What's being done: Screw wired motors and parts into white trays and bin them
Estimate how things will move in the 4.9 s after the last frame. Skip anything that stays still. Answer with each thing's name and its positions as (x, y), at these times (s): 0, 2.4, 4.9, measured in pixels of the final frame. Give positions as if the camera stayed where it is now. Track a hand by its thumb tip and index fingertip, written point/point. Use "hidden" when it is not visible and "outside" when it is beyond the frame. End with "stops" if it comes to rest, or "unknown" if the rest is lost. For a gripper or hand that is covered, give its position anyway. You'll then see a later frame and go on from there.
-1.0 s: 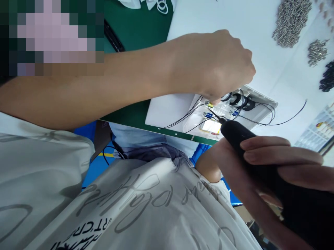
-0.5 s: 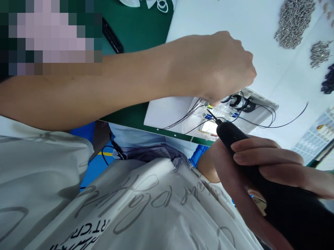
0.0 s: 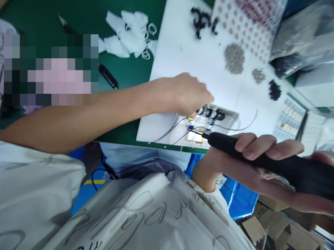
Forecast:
left hand: (192, 113)/(198, 106) (283, 92)/(255, 100) (239, 128)/(243, 118)

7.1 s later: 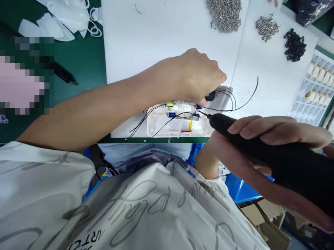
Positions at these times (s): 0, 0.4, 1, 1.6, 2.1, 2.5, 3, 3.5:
black electric screwdriver: (277, 154) (308, 159) outside outside outside (326, 148) (327, 149) (316, 145)
left hand: (200, 103)/(204, 90) (199, 102)/(203, 93) (210, 103)/(219, 95) (190, 118)/(195, 118) (189, 120)/(190, 123) (194, 120)/(189, 116) (195, 118)/(190, 115) (191, 131)/(197, 116)

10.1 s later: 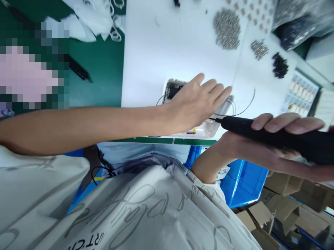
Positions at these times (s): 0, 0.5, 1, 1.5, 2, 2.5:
black electric screwdriver: (282, 138) outside outside hidden outside outside
left hand: (205, 106)/(230, 88) (203, 115)/(229, 89) (205, 117)/(230, 90) (262, 83)/(277, 47) (236, 66)/(226, 75) (266, 63)/(257, 68)

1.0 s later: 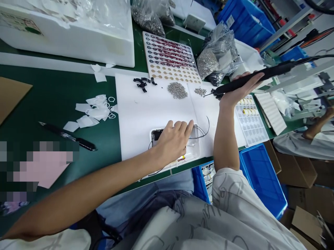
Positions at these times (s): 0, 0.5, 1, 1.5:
black electric screwdriver: (256, 77) (276, 95) (276, 103) (296, 125)
left hand: (185, 143)/(192, 121) (199, 120)/(197, 103) (185, 113)/(183, 117) (206, 98)/(204, 101)
right hand: (263, 77)/(256, 74) (333, 104)/(323, 74) (316, 89)/(271, 84) (303, 130)/(274, 121)

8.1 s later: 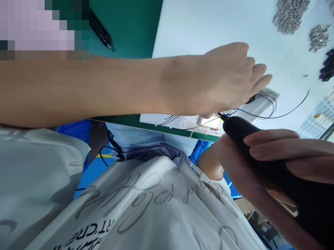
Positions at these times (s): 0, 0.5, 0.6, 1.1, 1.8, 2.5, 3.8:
left hand: (222, 105)/(273, 80) (218, 104)/(268, 81) (218, 104)/(270, 76) (207, 110)/(267, 79) (212, 112)/(259, 83) (209, 116)/(260, 82) unknown

